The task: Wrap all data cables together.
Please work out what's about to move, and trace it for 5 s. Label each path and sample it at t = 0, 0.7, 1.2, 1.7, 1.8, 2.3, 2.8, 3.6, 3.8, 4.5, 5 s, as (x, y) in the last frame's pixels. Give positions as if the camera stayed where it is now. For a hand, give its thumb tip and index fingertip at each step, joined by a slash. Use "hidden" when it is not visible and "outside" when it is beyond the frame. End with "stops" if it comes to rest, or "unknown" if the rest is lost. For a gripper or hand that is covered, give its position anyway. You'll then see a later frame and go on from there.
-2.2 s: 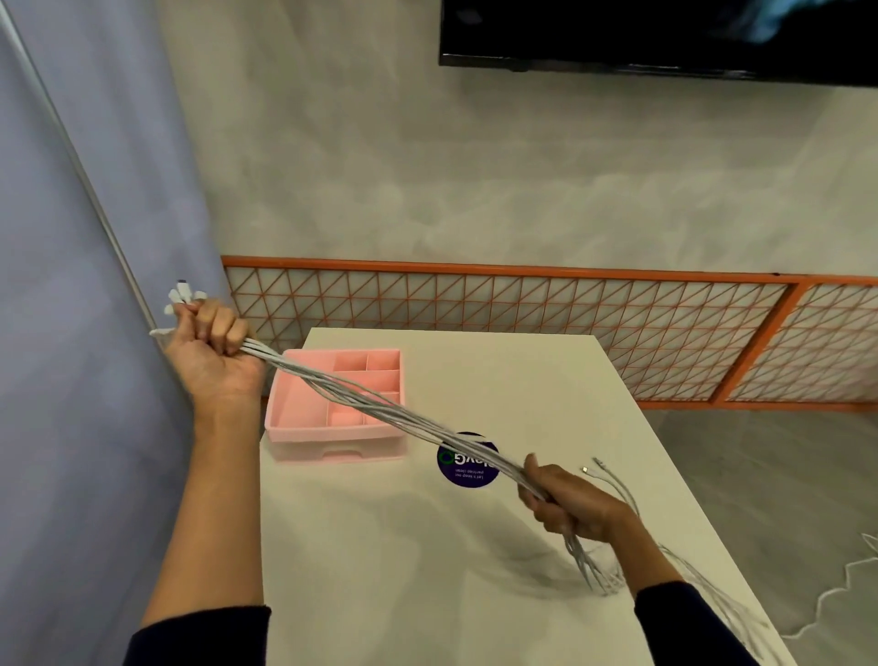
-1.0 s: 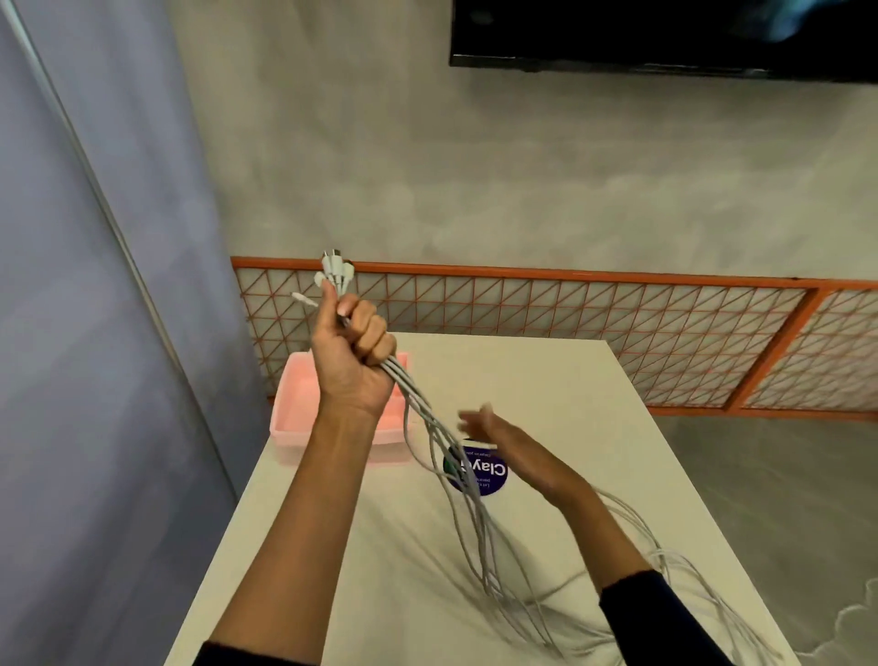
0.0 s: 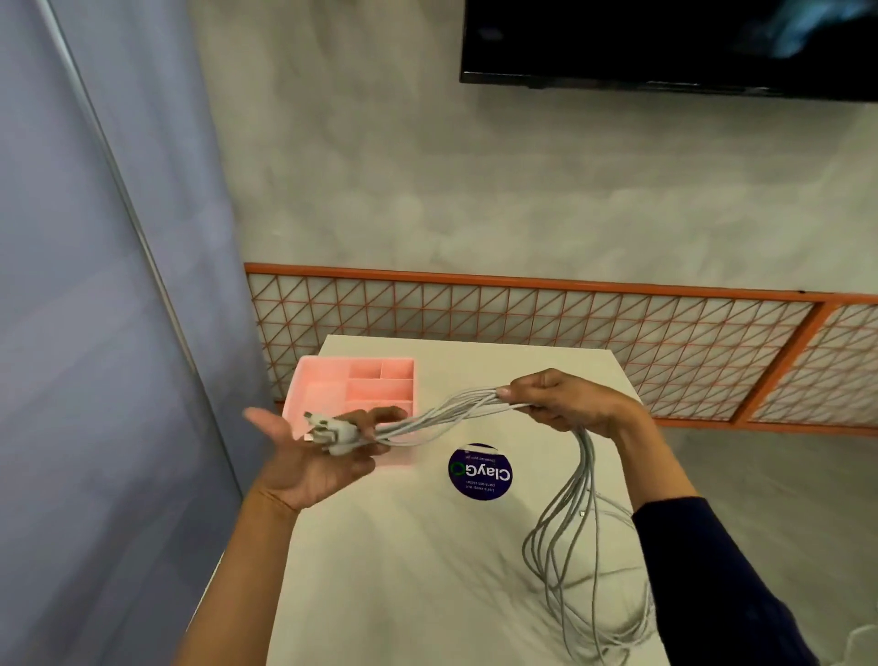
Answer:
bundle of light gray data cables: (569, 428) (584, 394) (555, 402) (547, 406) (547, 407) (541, 407) (553, 409) (505, 411) (505, 407) (490, 364) (503, 379)
left hand: (292, 384)/(394, 400) (400, 440)/(415, 426) (349, 429)/(358, 408) (442, 469)/(424, 446) (472, 487)/(446, 462) (463, 409)/(440, 447) (421, 350)/(433, 387) (394, 330)/(435, 321) (387, 320)/(427, 308) (391, 287)/(433, 271) (386, 326)/(420, 299)
right hand: (495, 391)/(513, 412) (506, 352)/(530, 372) (484, 370)/(526, 395) (462, 376)/(507, 378) (460, 383)/(507, 380) (461, 381)/(511, 377) (487, 328)/(515, 363) (498, 408)/(530, 435) (517, 407)/(500, 420) (510, 377)/(501, 411) (512, 383)/(537, 425)

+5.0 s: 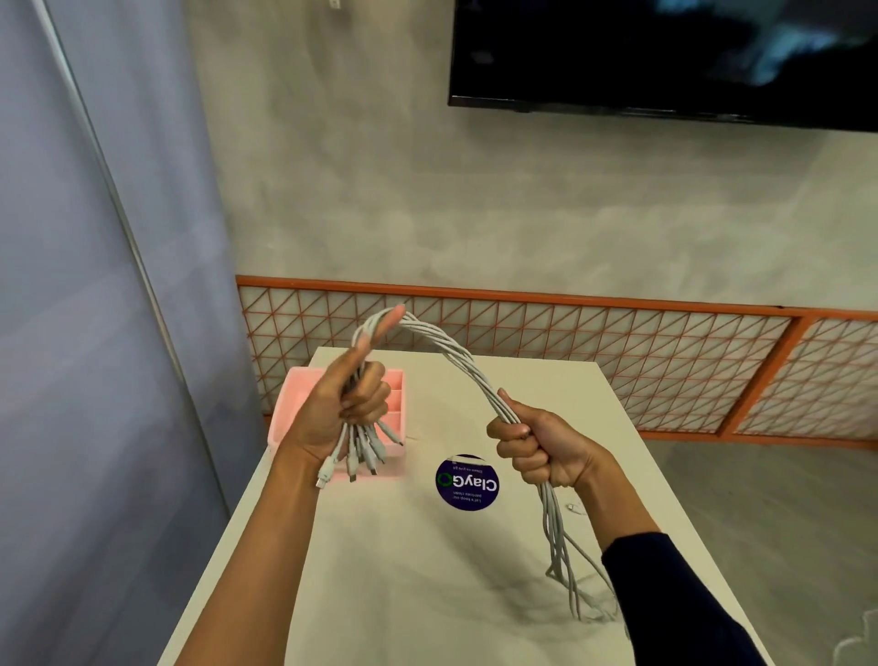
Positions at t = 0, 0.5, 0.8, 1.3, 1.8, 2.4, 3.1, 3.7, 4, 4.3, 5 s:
bundle of light gray data cables: (486, 387) (467, 418) (456, 404) (415, 368) (417, 414) (439, 425) (427, 404) (468, 440) (496, 441) (472, 422) (462, 381)
left hand: (373, 335)/(407, 310) (462, 385)/(467, 336) (464, 421)/(486, 384) (404, 349)/(401, 353) (412, 381)/(410, 382) (449, 397)/(447, 430) (422, 382)/(431, 427) (438, 385)/(443, 430) (442, 383)/(439, 423) (440, 379)/(424, 403) (422, 349)/(397, 379)
right hand: (497, 392)/(519, 432) (466, 458)/(491, 441) (465, 464)/(484, 448) (471, 406)/(482, 422) (473, 399)/(492, 427) (457, 418)/(467, 429) (444, 391)/(451, 403) (442, 413)/(439, 427) (441, 396)/(480, 419) (460, 402)/(462, 383) (498, 376)/(526, 420)

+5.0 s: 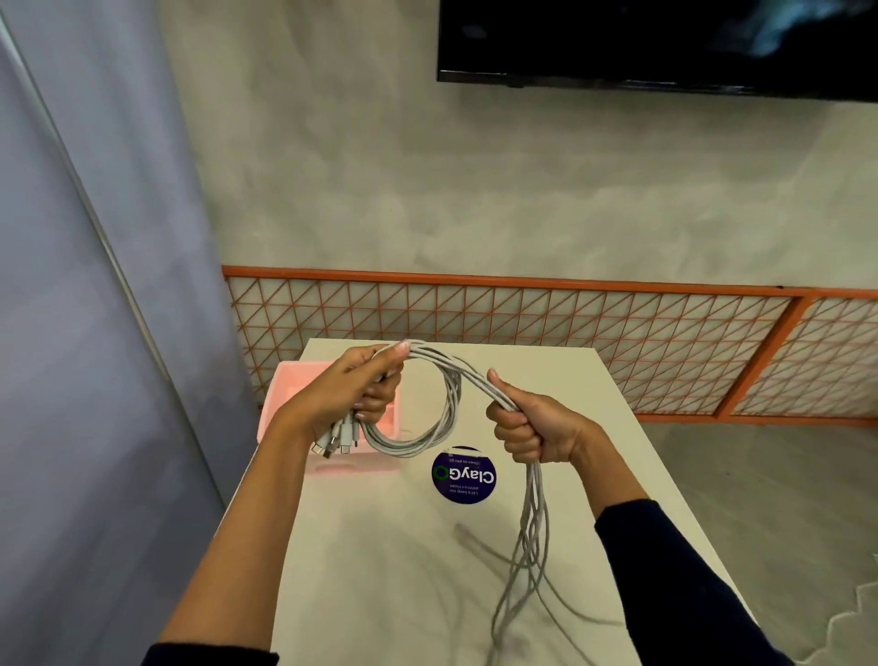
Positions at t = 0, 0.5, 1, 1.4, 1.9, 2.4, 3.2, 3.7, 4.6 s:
bundle of light gray data cables: (453, 378) (448, 362) (439, 375) (442, 365) (459, 341) (457, 321) (434, 318) (415, 311) (386, 307)
left hand: (409, 345)/(383, 378) (402, 315)/(385, 351) (399, 336)/(377, 368) (397, 330)/(377, 364) (413, 269)/(395, 307) (404, 251)/(390, 294) (365, 245)/(360, 285) (335, 233)/(333, 274) (298, 249)/(299, 283)
right hand: (491, 370)/(521, 417) (484, 370)/(464, 383) (475, 377)/(478, 403) (483, 353)/(508, 403) (478, 385)/(460, 397) (493, 401)/(486, 400) (507, 427)/(531, 458) (502, 461)/(513, 476) (559, 445)/(552, 471)

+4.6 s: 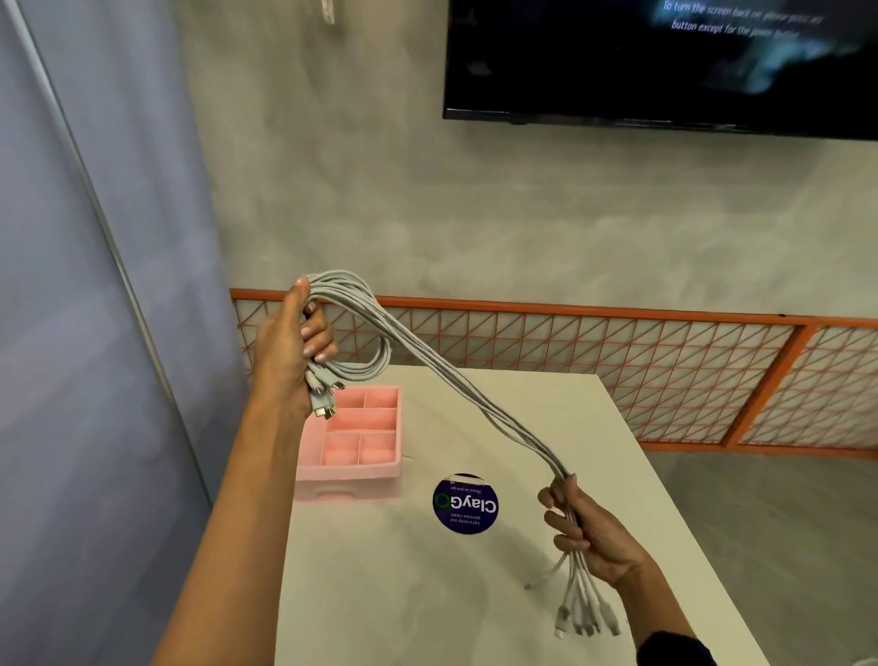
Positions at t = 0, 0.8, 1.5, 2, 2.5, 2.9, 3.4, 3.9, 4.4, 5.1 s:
bundle of light gray data cables: (392, 334) (397, 337) (381, 357) (381, 373) (442, 388) (504, 402) (489, 412) (483, 404) (474, 393) (467, 378)
left hand: (309, 278)/(309, 311) (321, 279)/(318, 312) (300, 298)/(295, 327) (308, 332)/(298, 369) (379, 361)/(387, 403) (460, 383)/(439, 425) (448, 386)/(424, 425) (462, 386)/(437, 423) (449, 376)/(429, 410) (446, 356)/(425, 389)
right hand: (564, 474)/(556, 501) (543, 456)/(540, 468) (524, 489)/(545, 508) (593, 433)/(583, 462) (647, 398)/(625, 422) (597, 393)/(580, 426) unknown

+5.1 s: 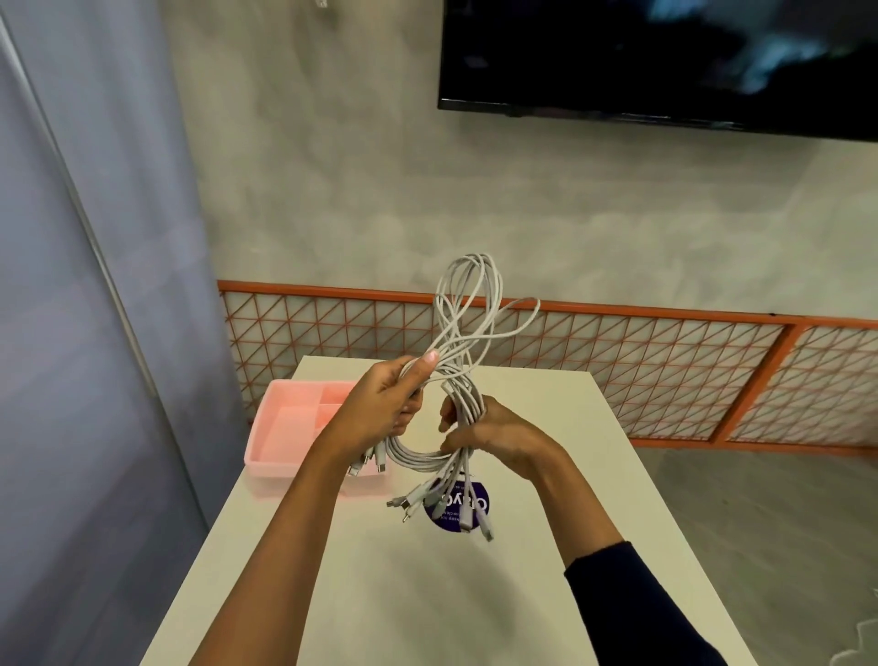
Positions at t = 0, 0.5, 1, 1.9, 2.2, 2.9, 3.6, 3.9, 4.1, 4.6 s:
bundle of light gray data cables: (457, 378) (423, 386) (401, 387) (400, 384) (391, 383) (381, 381) (432, 390) (433, 409) (434, 400) (422, 397)
left hand: (436, 356)/(414, 389) (407, 355)/(401, 390) (379, 364)/(385, 400) (376, 346)/(381, 378) (367, 366)/(375, 402) (333, 334)/(337, 371) (427, 327)/(439, 353) (428, 346)/(427, 374) (400, 338)/(406, 369) (386, 335)/(393, 380)
right hand: (445, 450)/(446, 423) (450, 439)/(448, 447) (449, 384)/(461, 413) (400, 451)/(397, 456) (432, 385)/(433, 406) (544, 447)/(540, 458) (420, 396)/(432, 382) (410, 392)/(436, 401) (422, 403)/(464, 393) (416, 399)/(437, 387)

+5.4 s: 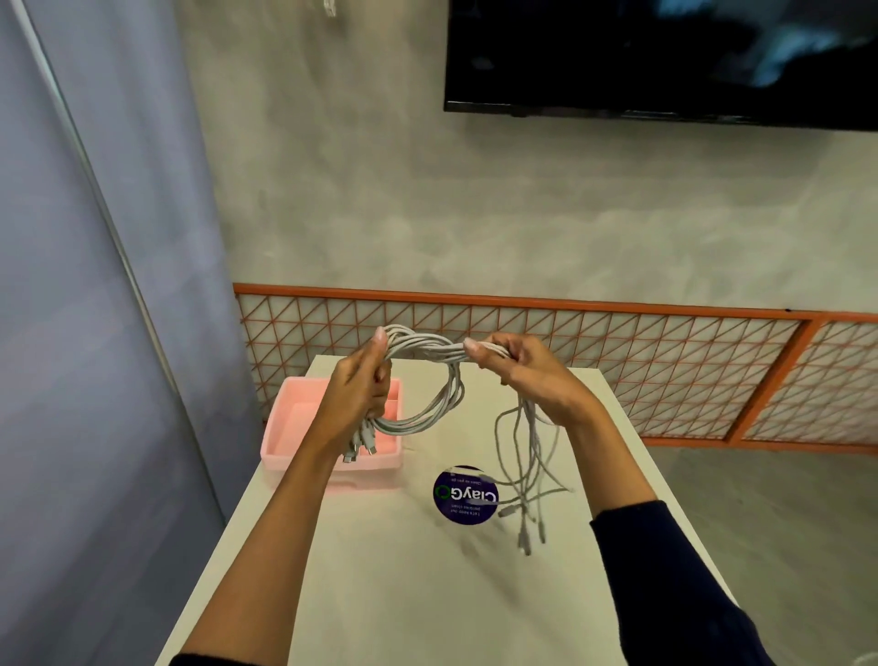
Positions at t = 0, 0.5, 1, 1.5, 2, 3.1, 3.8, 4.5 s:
bundle of light gray data cables: (451, 371) (466, 380) (454, 376) (442, 399) (435, 378) (456, 384) (447, 393) (433, 385)
left hand: (384, 332)/(380, 377) (406, 388)/(414, 409) (410, 344)/(407, 332) (403, 357)/(397, 347) (390, 363)/(380, 368) (398, 371)/(399, 398) (438, 396)/(410, 378) (414, 371)/(382, 385)
right hand: (464, 344)/(479, 369) (479, 344)/(469, 372) (464, 347)/(466, 375) (423, 378)/(450, 406) (470, 360)/(503, 380) (488, 360)/(500, 367) (487, 370)/(497, 377) (489, 378)/(504, 377)

